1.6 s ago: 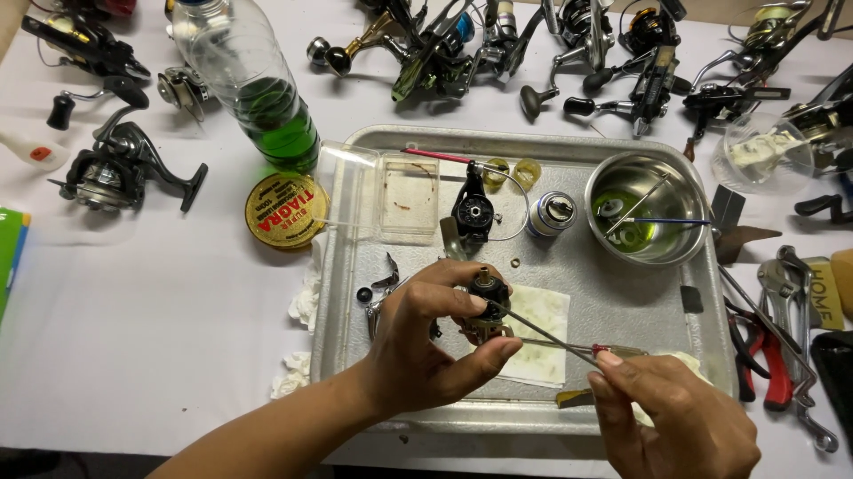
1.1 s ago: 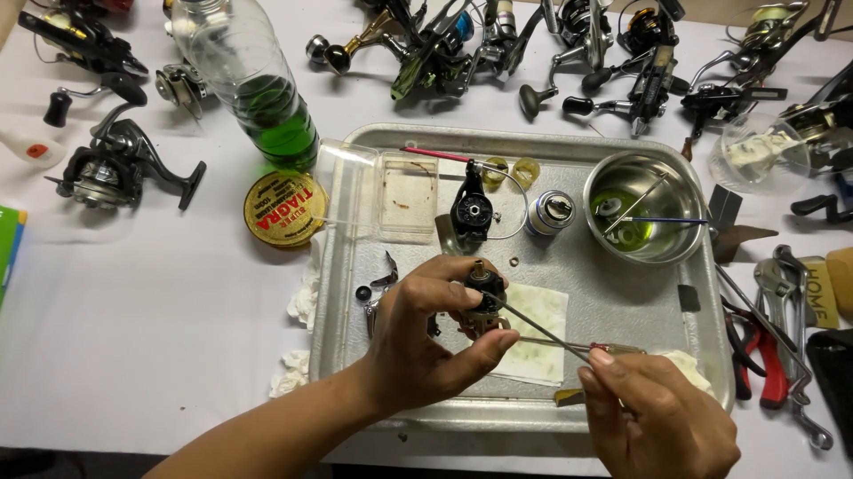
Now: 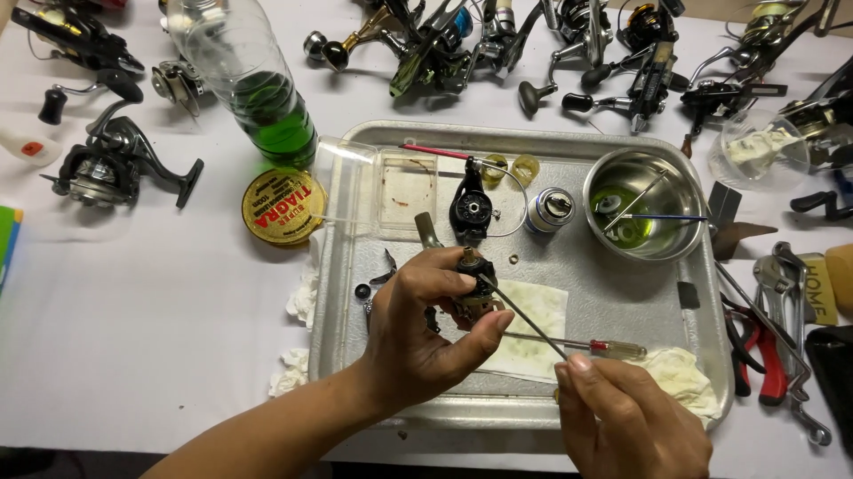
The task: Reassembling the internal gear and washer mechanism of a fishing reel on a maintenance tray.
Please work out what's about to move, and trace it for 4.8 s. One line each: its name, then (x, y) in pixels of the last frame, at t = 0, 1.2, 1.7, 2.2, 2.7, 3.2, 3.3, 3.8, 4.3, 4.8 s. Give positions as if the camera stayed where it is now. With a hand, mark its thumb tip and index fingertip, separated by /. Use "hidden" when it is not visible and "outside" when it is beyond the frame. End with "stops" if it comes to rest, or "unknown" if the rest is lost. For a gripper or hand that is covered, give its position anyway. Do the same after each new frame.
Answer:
black fishing reel body with metal foot: (464, 290) (460, 290) (469, 290) (499, 317) (507, 322) (503, 325) (505, 325) (510, 332) stops
red-handled screwdriver: (549, 343) (537, 340) (616, 327) (573, 330) (586, 333) stops
brass pinion gear shaft: (469, 255) (464, 252) (473, 254) (509, 284) (521, 288) (524, 293) (526, 294) (536, 308) (538, 312) (540, 317)
black round clutch bearing: (476, 273) (472, 270) (480, 271) (512, 302) (522, 306) (522, 308) (525, 309) (531, 322) stops
left hand: (503, 320)/(457, 284) (499, 317)/(452, 282) (503, 323)/(462, 280) (520, 363)/(495, 310) (528, 362)/(507, 314) (529, 361)/(514, 312) (527, 361)/(513, 312) (526, 368)/(515, 318) (526, 373)/(522, 317) (530, 374)/(529, 299)
right hand: (557, 371)/(575, 360) (544, 362)/(563, 366) (627, 349)/(647, 340) (588, 335)/(594, 331) (582, 308)/(557, 278) (542, 305)/(525, 285) (546, 298)/(522, 279) (548, 305)/(516, 292) (545, 311)/(521, 305) (544, 312)/(529, 312)

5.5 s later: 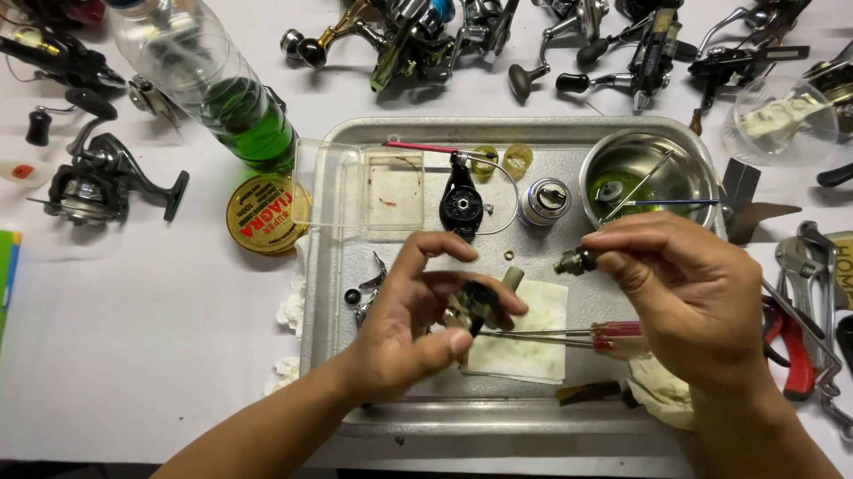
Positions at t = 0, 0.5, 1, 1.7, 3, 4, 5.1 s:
black fishing reel body with metal foot: (475, 306) (337, 248) (357, 345) (383, 339) (420, 376) stops
brass pinion gear shaft: (573, 262) (561, 260) (535, 278) (531, 280) (519, 289) (517, 294) (521, 299)
black round clutch bearing: (580, 259) (568, 261) (543, 283) (541, 283) (527, 289) (523, 294) (533, 299)
small brass collar ring: (565, 265) (554, 262) (530, 281) (525, 284) (514, 289) (511, 294) (515, 298)
left hand: (473, 340)/(471, 269) (304, 237)/(325, 197) (336, 319)/(377, 303) (384, 337)/(389, 299) (523, 312)/(520, 239) (521, 311)/(498, 262) (519, 314)/(498, 265)
right hand: (601, 256)/(597, 243) (581, 252)/(574, 247) (546, 275)/(541, 265) (544, 278)/(533, 265) (539, 287)/(528, 279) (518, 307)/(524, 283) (530, 309)/(536, 288)

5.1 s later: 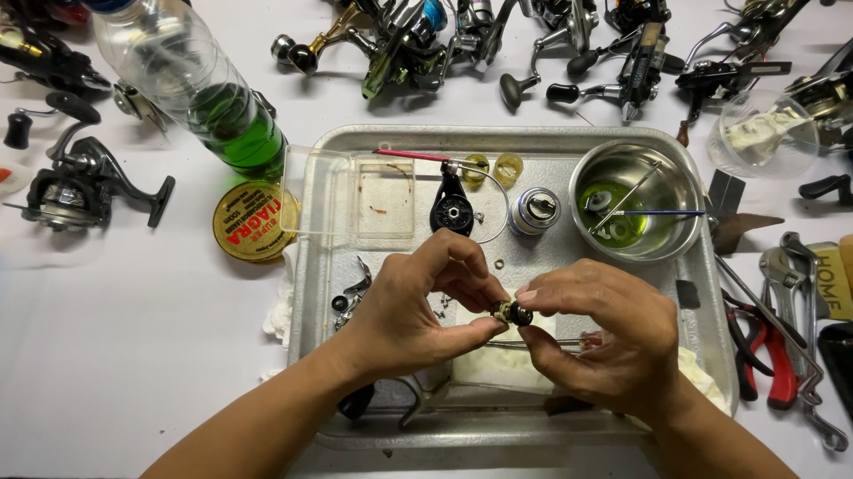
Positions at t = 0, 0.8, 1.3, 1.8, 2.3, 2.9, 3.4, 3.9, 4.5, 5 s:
brass pinion gear shaft: (509, 313) (513, 318) (515, 322) (517, 323) (514, 313) (430, 225) (443, 230) (452, 235) (470, 253) (472, 258)
black round clutch bearing: (520, 314) (522, 319) (526, 323) (526, 323) (542, 316) (494, 280) (463, 269) stops
small brass collar ring: (503, 311) (505, 318) (507, 322) (508, 323) (505, 316) (429, 226) (442, 234) (449, 239) (465, 258) (469, 264)
left hand: (507, 327)/(486, 279) (504, 338)/(482, 283) (506, 342)/(482, 288) (508, 343)/(484, 289) (508, 336)/(485, 285) (442, 248)/(374, 217) (452, 253)/(391, 216) (460, 257)/(408, 215) (476, 275)/(425, 224) (476, 281)/(431, 226)
right hand: (517, 323)/(524, 302) (522, 324)/(524, 303) (520, 334)/(540, 313) (527, 333)/(537, 317) (537, 332)/(554, 311) (489, 292)/(497, 275) (460, 279)/(478, 273) (513, 267)/(520, 256) (515, 273)/(520, 261) (513, 274)/(518, 265)

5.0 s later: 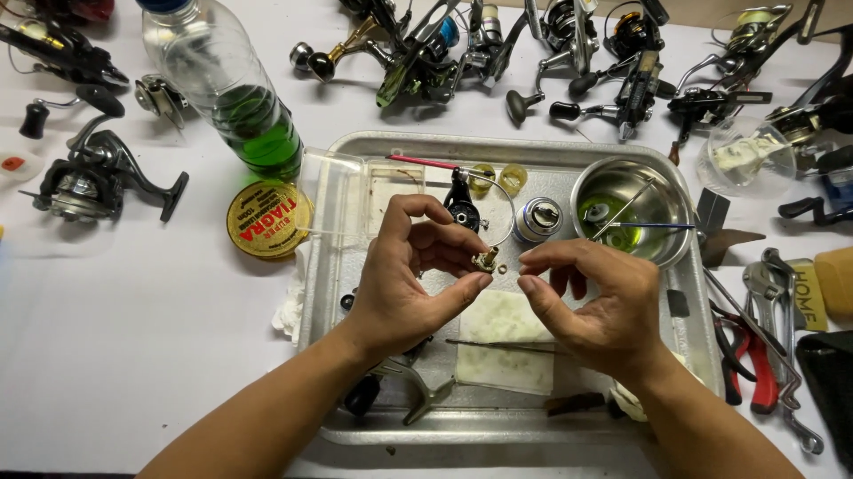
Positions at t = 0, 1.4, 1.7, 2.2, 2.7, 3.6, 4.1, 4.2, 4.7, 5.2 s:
brass pinion gear shaft: (486, 258) (497, 284) (498, 281) (510, 272) (609, 235) (621, 242) (613, 243) stops
small brass collar ring: (484, 263) (496, 284) (496, 281) (472, 252) (446, 276) (449, 286) (460, 288) stops
left hand: (489, 280)/(449, 227) (506, 303)/(473, 246) (501, 299)/(469, 240) (477, 265)/(445, 217) (444, 294)/(460, 247) (433, 290)/(446, 262) (457, 256)/(451, 242) stops
right hand: (523, 276)/(527, 267) (502, 294)/(507, 279) (504, 293)/(509, 286) (517, 282)/(520, 276) (614, 241)/(629, 234) (633, 251)/(641, 240) (671, 194)/(689, 185) (684, 186)/(703, 177) (710, 174)/(715, 169) (668, 204)/(679, 184)

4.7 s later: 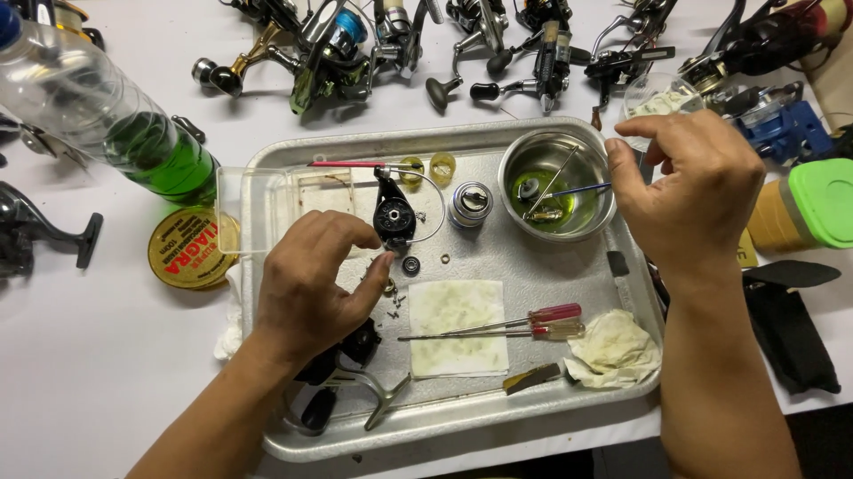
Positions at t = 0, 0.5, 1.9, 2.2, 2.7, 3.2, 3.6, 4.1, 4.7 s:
brass pinion gear shaft: (545, 216) (545, 216) (504, 321) (515, 301) hidden hidden hidden hidden hidden
steel bowl of green solvent: (557, 184) (557, 185) (517, 300) (532, 281) (516, 306) (513, 309) stops
right hand: (618, 135)/(622, 129) (592, 169)/(600, 147) (536, 247)/(523, 228) (549, 234)/(539, 210) (530, 253)/(517, 235) (529, 257)/(514, 238) stops

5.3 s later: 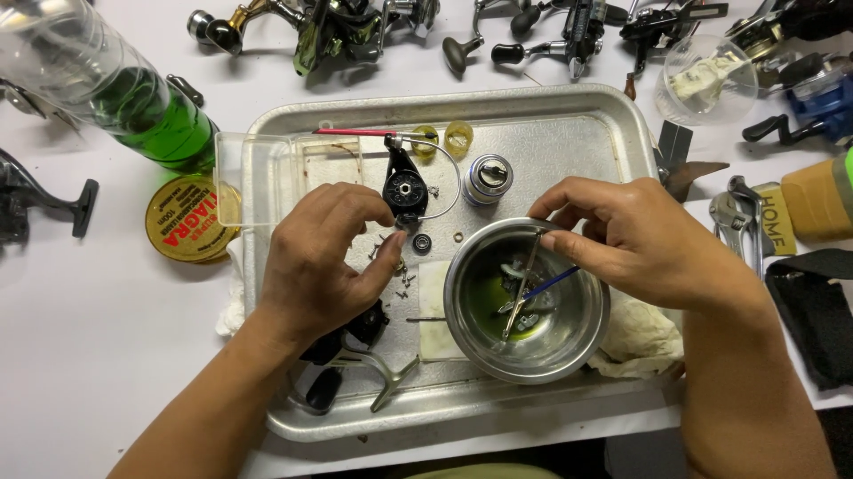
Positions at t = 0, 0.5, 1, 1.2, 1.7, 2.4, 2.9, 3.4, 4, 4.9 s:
red-handled screwdriver: (428, 319) (428, 319) (428, 319) (428, 319) (428, 319) (428, 319) (428, 319) (428, 319) (524, 310) (542, 329)
screwdriver with clear and red handle: hidden hidden hidden hidden hidden hidden hidden (543, 315) (524, 320) (567, 332)
steel bowl of green solvent: (526, 299) (526, 301) (526, 301) (527, 300) (518, 304) (470, 318) (464, 329) (439, 318) (412, 276) (419, 275)
stained square paper towel: (433, 313) (433, 313) (433, 313) (433, 313) (433, 313) (433, 313) (433, 313) (433, 313) (433, 313) (524, 286)
left hand: (396, 230)/(384, 223) (397, 229)/(386, 222) (398, 231)/(386, 225) (399, 230)/(385, 223) (399, 230)/(387, 223) (401, 239)/(398, 233) (434, 278)/(427, 261) (403, 267)/(413, 239) (363, 219)/(354, 188) (372, 226)/(363, 194)
right hand: (543, 244)/(530, 226) (544, 246)/(530, 226) (545, 244)/(530, 222) (545, 244)/(529, 224) (537, 248)/(521, 229) (493, 266)/(485, 249) (482, 274)/(474, 260) (498, 240)/(478, 230) (562, 322)/(536, 306) (527, 254)/(543, 249)

